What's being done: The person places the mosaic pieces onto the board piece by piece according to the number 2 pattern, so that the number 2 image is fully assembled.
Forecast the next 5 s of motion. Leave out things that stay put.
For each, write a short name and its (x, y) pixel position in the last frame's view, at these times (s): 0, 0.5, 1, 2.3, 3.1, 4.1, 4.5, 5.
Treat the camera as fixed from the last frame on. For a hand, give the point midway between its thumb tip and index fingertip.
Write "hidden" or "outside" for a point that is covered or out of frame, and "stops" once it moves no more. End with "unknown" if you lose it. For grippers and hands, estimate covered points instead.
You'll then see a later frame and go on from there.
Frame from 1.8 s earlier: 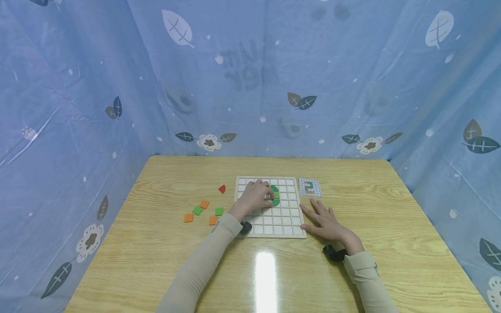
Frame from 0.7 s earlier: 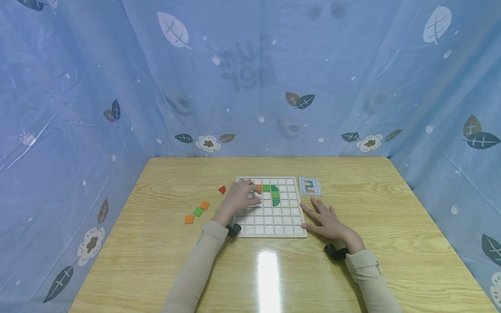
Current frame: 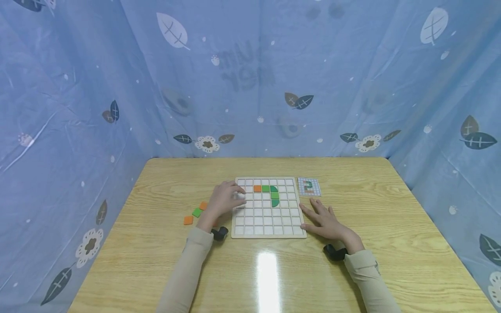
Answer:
left hand: (247, 198) (237, 198) (228, 200) (204, 209) (196, 216) (195, 215) (195, 214) (201, 210)

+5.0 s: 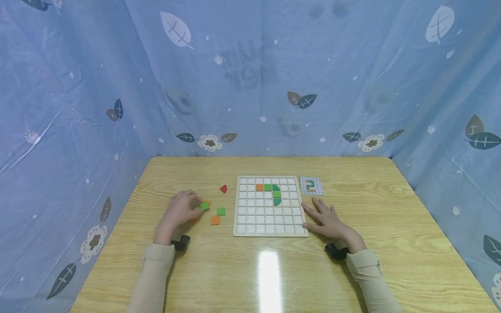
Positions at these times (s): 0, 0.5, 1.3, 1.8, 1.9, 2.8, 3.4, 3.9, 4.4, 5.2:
green square tile: (204, 206) (215, 202) (229, 201) (237, 201) (238, 201) (255, 202) (262, 202) (267, 201) stops
left hand: (203, 208) (214, 204) (228, 202) (236, 202) (238, 203) (254, 203) (262, 203) (266, 203) stops

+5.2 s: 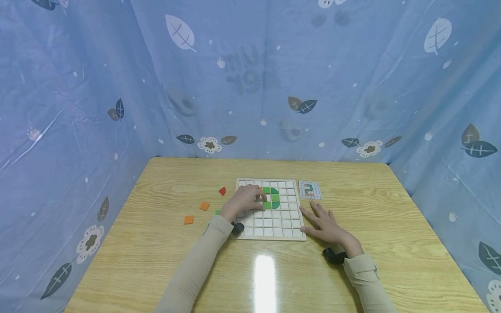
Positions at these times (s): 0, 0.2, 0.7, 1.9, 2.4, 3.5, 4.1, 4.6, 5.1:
left hand: (268, 207) (267, 207) (264, 207) (239, 197) (232, 194) (225, 193) (225, 193) (224, 194) (221, 192)

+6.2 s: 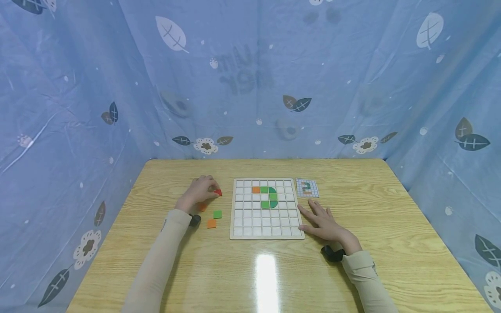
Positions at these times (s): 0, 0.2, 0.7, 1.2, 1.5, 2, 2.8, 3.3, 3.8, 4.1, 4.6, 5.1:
red quarter-circle tile: (218, 192) (218, 192) (219, 191) (220, 192) (222, 192) (230, 190) (243, 194) (249, 198) (255, 202) stops
left hand: (220, 194) (220, 194) (222, 194) (223, 195) (226, 195) (234, 194) (246, 198) (252, 201) (257, 206) stops

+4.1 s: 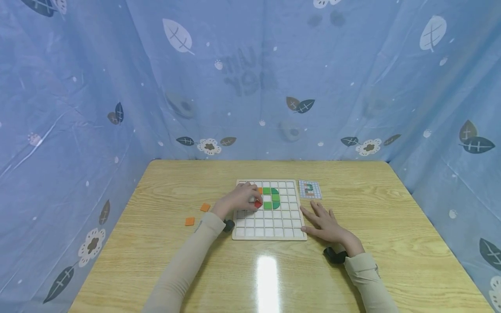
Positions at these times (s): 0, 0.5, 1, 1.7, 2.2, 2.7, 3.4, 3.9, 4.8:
left hand: (261, 208) (259, 206) (261, 207) (260, 206) (255, 205) (248, 204) (235, 209) (228, 211) (223, 216)

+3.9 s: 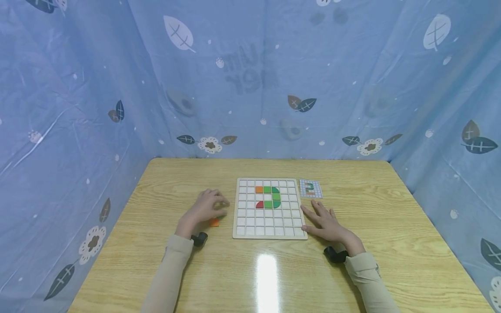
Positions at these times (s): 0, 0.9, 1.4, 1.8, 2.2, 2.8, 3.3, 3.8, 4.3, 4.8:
green square tile: hidden (221, 213) (221, 211) (226, 210) (232, 208) (241, 207) (249, 209) (253, 211) (256, 212) (258, 212)
left hand: (229, 210) (223, 215) (224, 214) (229, 212) (234, 211) (244, 211) (252, 212) (256, 214) (260, 214) (260, 214)

